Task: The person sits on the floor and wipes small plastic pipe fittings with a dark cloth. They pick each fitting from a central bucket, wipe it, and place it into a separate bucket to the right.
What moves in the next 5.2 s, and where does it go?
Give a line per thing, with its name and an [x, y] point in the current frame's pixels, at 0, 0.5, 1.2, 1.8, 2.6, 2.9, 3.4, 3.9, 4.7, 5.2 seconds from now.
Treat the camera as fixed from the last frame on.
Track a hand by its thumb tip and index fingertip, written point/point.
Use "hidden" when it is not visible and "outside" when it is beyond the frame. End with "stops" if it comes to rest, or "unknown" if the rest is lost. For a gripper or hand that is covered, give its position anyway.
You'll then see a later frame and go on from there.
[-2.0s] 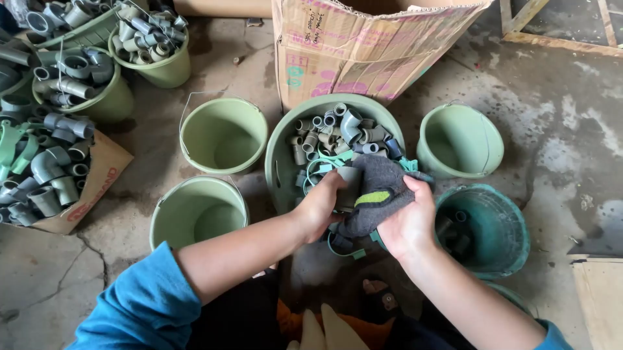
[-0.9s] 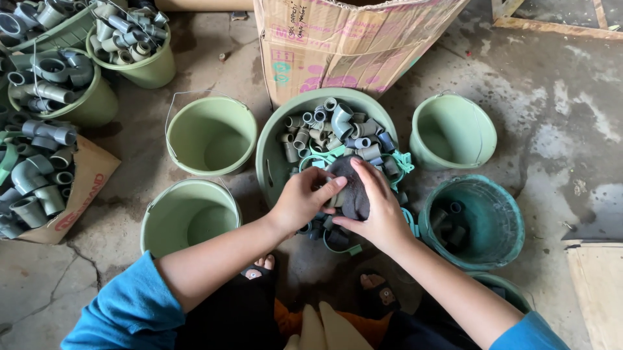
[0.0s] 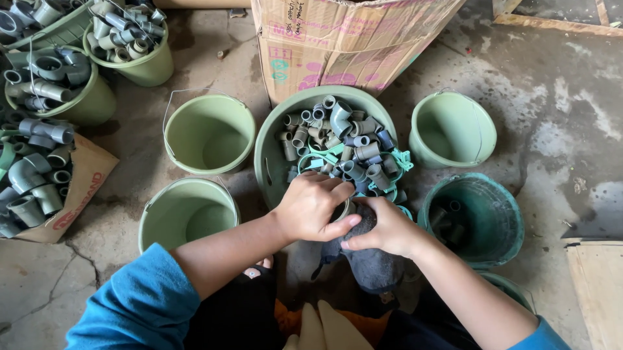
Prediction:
dark grey cloth with green patch: [370, 251] [345, 210] [390, 259] [373, 198] [374, 205] [394, 201] [391, 215] [381, 248] [379, 213] [400, 191]
grey straight pipe fitting: [343, 209] [338, 191] [344, 226] [352, 167] [338, 199] [342, 202] [354, 191] [357, 188] [355, 208] [368, 201]
left hand: [358, 223]/[346, 202] [352, 189]/[331, 201] [343, 247]/[340, 216] [346, 190]/[337, 174] [335, 179]/[334, 212] [332, 182]/[338, 219] [342, 197]/[346, 187] [349, 197]/[348, 180] [368, 226]/[366, 196] [369, 216]/[367, 202]
right hand: [342, 248]/[347, 222] [341, 205]/[349, 190] [377, 201]/[353, 220] [371, 173]/[377, 179] [358, 192]/[355, 190] [376, 179]/[381, 178] [380, 199]/[374, 167] [351, 223]/[347, 204] [369, 172]/[371, 170] [420, 157]/[394, 165]

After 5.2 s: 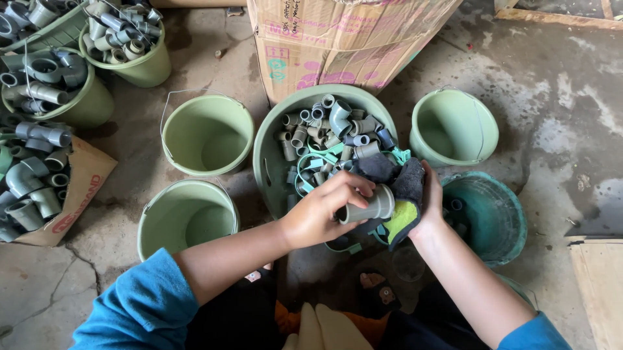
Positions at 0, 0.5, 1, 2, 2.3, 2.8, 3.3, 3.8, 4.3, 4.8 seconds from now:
dark grey cloth with green patch: [401, 192] [390, 228] [388, 208] [365, 213] [412, 201] [388, 199] [385, 200] [386, 211] [385, 208] [380, 197]
grey straight pipe fitting: [368, 204] [365, 201] [359, 198] [331, 208] [314, 182] [356, 183] [352, 190] [351, 196] [352, 191] [346, 193]
left hand: [369, 220]/[367, 205] [368, 222]/[361, 193] [361, 218]/[354, 189] [334, 184]/[331, 225] [310, 161]/[310, 201] [358, 201]/[340, 180] [340, 174]/[341, 181] [341, 171]/[346, 200] [344, 184]/[346, 193] [337, 177]/[336, 213]
right hand: [422, 158]/[395, 166] [364, 225]/[369, 212] [358, 222]/[371, 193] [357, 232]/[351, 188] [397, 204]/[395, 165] [368, 203]/[385, 153] [359, 212]/[384, 175] [360, 215]/[386, 193] [368, 201]/[393, 180] [365, 200]/[375, 177]

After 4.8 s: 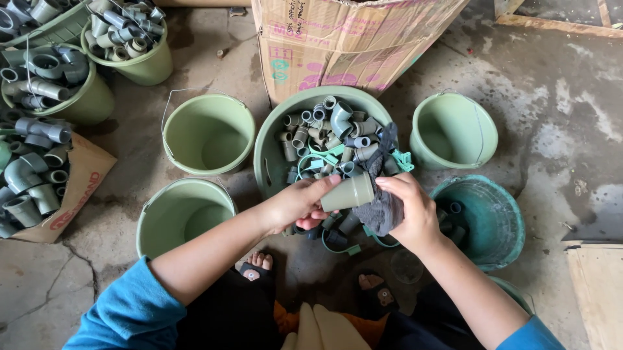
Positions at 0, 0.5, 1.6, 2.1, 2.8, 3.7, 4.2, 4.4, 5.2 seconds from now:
dark grey cloth with green patch: [382, 196] [390, 223] [457, 209] [500, 250] [503, 244] [357, 180] [314, 171] [319, 169] [376, 149]
grey straight pipe fitting: [348, 192] [357, 188] [470, 165] [483, 208] [474, 213] [468, 214] stops
blue-green straight pipe fitting: hidden hidden hidden hidden hidden hidden hidden [303, 207] [348, 149]
left hand: [338, 176]/[337, 213] [353, 201]/[359, 170] [385, 204]/[395, 175] [383, 203]/[393, 188] [380, 209]/[386, 198] [299, 225]/[307, 206] [297, 227]/[305, 219] [298, 221]/[304, 216] [327, 135]/[330, 138]
right hand: [367, 199]/[376, 177] [378, 182]/[376, 170] [450, 173]/[470, 164] [478, 215]/[493, 209] [481, 218]/[478, 218] [350, 173]/[336, 161] [316, 170]/[305, 164] [321, 168]/[311, 161] [392, 139]/[380, 124]

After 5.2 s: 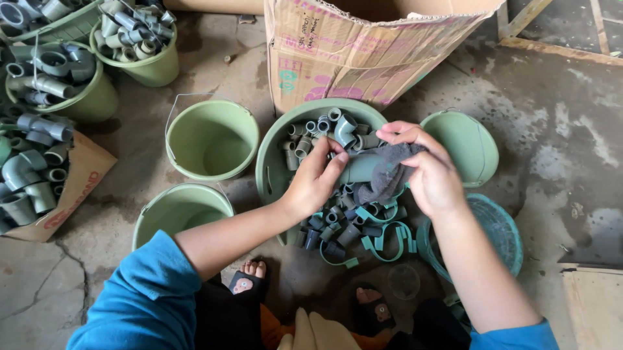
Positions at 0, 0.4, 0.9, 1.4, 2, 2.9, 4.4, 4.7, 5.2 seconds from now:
dark grey cloth with green patch: [389, 170] [406, 152] [420, 196] [386, 234] [375, 239] [397, 254] [385, 211] [396, 208] [399, 196]
blue-green straight pipe fitting: [360, 168] [374, 148] [404, 205] [373, 217] [351, 228] [358, 220] [359, 192] [363, 195] [361, 186]
left hand: [341, 154]/[342, 156] [392, 156]/[386, 134] [426, 221]/[416, 187] [395, 218]/[381, 203] [361, 202]/[351, 226] [342, 231]/[356, 208] [331, 173]/[346, 171] [361, 204]/[354, 182] [378, 209]/[373, 175]
right hand: [405, 162]/[394, 145] [419, 112]/[395, 114] [422, 136]/[395, 143] [389, 187]/[383, 189] [351, 248]/[360, 243] [357, 181]/[353, 187] [377, 184]/[380, 173] [384, 172]/[392, 169] [431, 169]/[401, 151]

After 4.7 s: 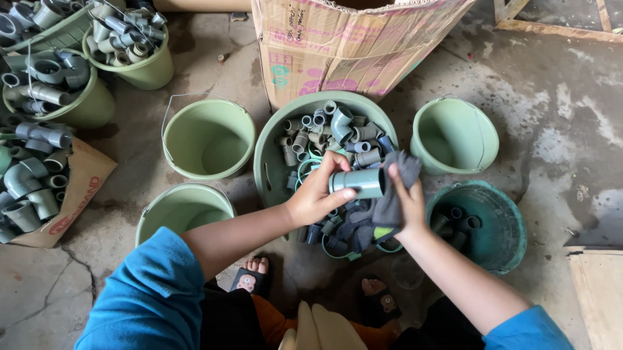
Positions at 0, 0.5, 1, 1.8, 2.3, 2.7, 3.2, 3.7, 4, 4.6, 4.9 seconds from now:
dark grey cloth with green patch: [391, 194] [394, 183] [365, 218] [384, 196] [380, 195] [379, 202] [394, 180] [371, 192] [374, 188] [376, 186] [369, 194]
blue-green straight pipe fitting: [357, 184] [354, 175] [354, 201] [358, 185] [353, 196] [357, 192] [333, 194] [335, 177] [340, 174] [347, 169] [346, 178]
left hand: [354, 192]/[347, 171] [371, 196]/[365, 162] [364, 208]/[377, 176] [356, 178]/[357, 181] [363, 220]/[362, 181] [348, 170]/[354, 184] [330, 161]/[331, 198] [315, 156]/[335, 170] [334, 177]/[330, 160] [349, 176]/[341, 148] [344, 168]/[334, 167]
right hand: [377, 159]/[386, 157] [424, 154]/[395, 138] [375, 173]/[370, 174] [371, 177]/[379, 170] [371, 182]/[381, 162] [363, 197]/[373, 173] [402, 166]/[404, 143] [369, 170]/[380, 175] [355, 184]/[363, 176] [351, 190]/[366, 171] [348, 205]/[359, 186]

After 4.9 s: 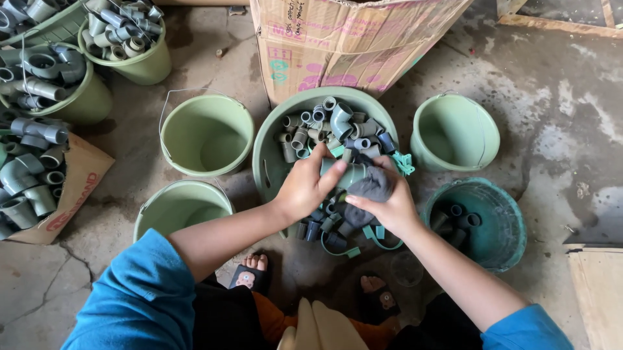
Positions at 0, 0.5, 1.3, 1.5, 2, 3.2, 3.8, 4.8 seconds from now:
dark grey cloth with green patch: [368, 191] [377, 184] [359, 189] [370, 207] [392, 180] [382, 197] [384, 190] [365, 220]
blue-green straight pipe fitting: [345, 175] [351, 168] [337, 177] [338, 174] [333, 163] [334, 165] [342, 173] [346, 193]
left hand: [343, 165]/[333, 163] [357, 185]/[355, 150] [333, 150]/[329, 165] [330, 145]/[330, 152] [324, 137]/[334, 160] [310, 140]/[332, 159] [330, 157]/[338, 186] [357, 188]/[350, 176]
right hand: [347, 202]/[358, 183] [355, 185]/[373, 165] [347, 197]/[353, 189] [349, 197]/[356, 182] [381, 174]/[389, 147] [369, 182]/[376, 168] [368, 181]/[381, 178] [356, 178]/[357, 157]

